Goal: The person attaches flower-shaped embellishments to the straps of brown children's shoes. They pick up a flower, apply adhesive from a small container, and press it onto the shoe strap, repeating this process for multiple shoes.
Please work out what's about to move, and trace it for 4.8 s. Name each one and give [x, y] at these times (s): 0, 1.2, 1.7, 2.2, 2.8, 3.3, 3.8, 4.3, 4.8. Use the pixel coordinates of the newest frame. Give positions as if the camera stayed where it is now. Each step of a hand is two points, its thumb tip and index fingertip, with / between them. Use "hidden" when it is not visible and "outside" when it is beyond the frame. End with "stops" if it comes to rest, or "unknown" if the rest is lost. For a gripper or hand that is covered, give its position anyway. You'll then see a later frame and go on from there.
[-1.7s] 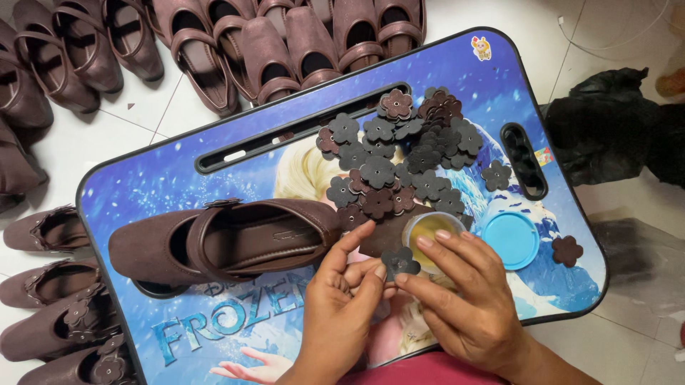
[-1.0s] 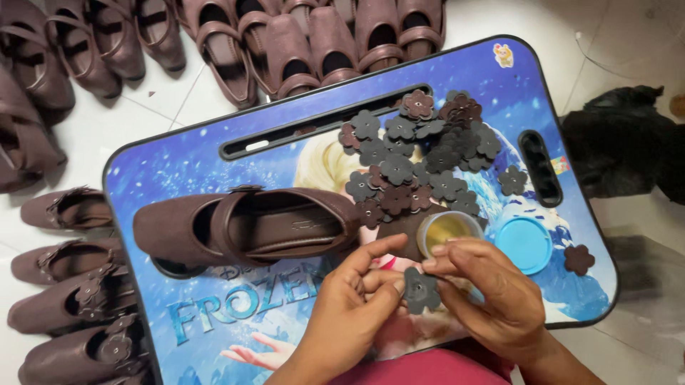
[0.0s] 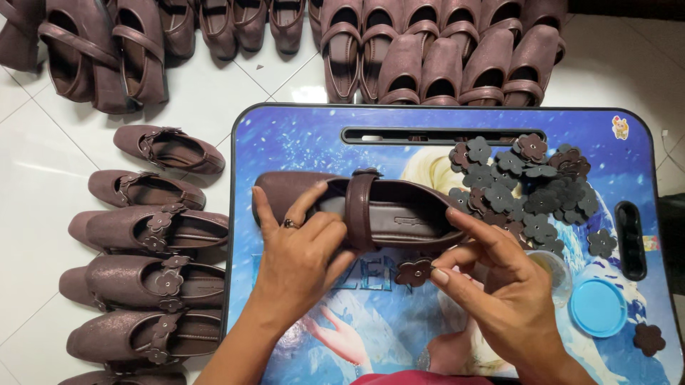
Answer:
brown strap shoe: [359, 211] [356, 242] [358, 248] [369, 262] [376, 270] [383, 270] [350, 211] [340, 217] [340, 217]
leather flower embellishment: [414, 273] [382, 268] [380, 276] [384, 297] [395, 303] [383, 284] [372, 266] [361, 248] [361, 248]
leather flower embellishment: hidden hidden hidden hidden hidden hidden [579, 202] [553, 270] [427, 283]
left hand: [357, 254]/[345, 236] [387, 282]/[373, 275] [389, 292]/[374, 279] [394, 307]/[379, 295] [403, 315]/[377, 299] [375, 321]/[364, 290] [345, 261]/[338, 243] [435, 317]/[435, 300] [424, 293]/[426, 266]
right hand: [441, 278]/[452, 214] [412, 276]/[417, 206] [408, 285]/[413, 213] [414, 306]/[421, 236] [515, 313]/[558, 258] [647, 256]/outside [578, 223]/[635, 156] [578, 293]/[656, 230] [518, 313]/[543, 283]

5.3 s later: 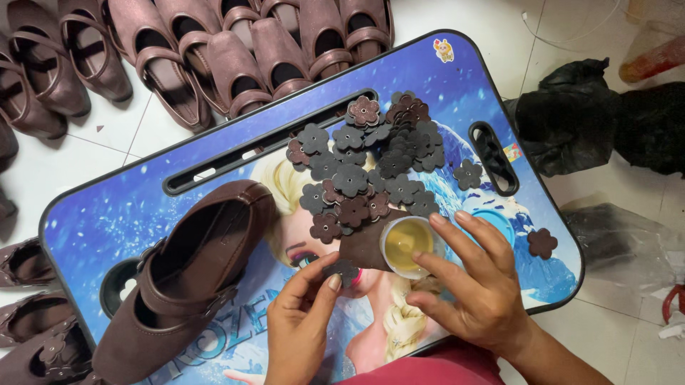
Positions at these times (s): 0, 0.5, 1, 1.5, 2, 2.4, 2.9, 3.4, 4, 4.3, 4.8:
brown strap shoe: [182, 281] [182, 281] [182, 281] [182, 281] [182, 281] [182, 281] [182, 281] [173, 271] [181, 268] stops
leather flower embellishment: [341, 273] [362, 280] [376, 289] [372, 293] [370, 287] [361, 312] [264, 308] [199, 288] [195, 291] [188, 284] [193, 277]
left hand: [336, 282]/[334, 257] [346, 289]/[344, 256] [357, 302]/[354, 262] [353, 302]/[345, 258] [350, 299]/[344, 256] [343, 311]/[343, 263] [200, 333]/[176, 304] [193, 303]/[148, 257] [203, 293]/[157, 257] [205, 288]/[154, 257] [205, 286]/[158, 258]
right hand: [408, 297]/[420, 254] [437, 348]/[426, 317] [396, 316]/[376, 299] [406, 302]/[382, 283] [390, 319]/[367, 298] [380, 311]/[373, 294] [301, 296]/[257, 238] [214, 282]/[151, 222] [202, 289]/[115, 247] [193, 288]/[112, 227] [197, 273]/[138, 176]

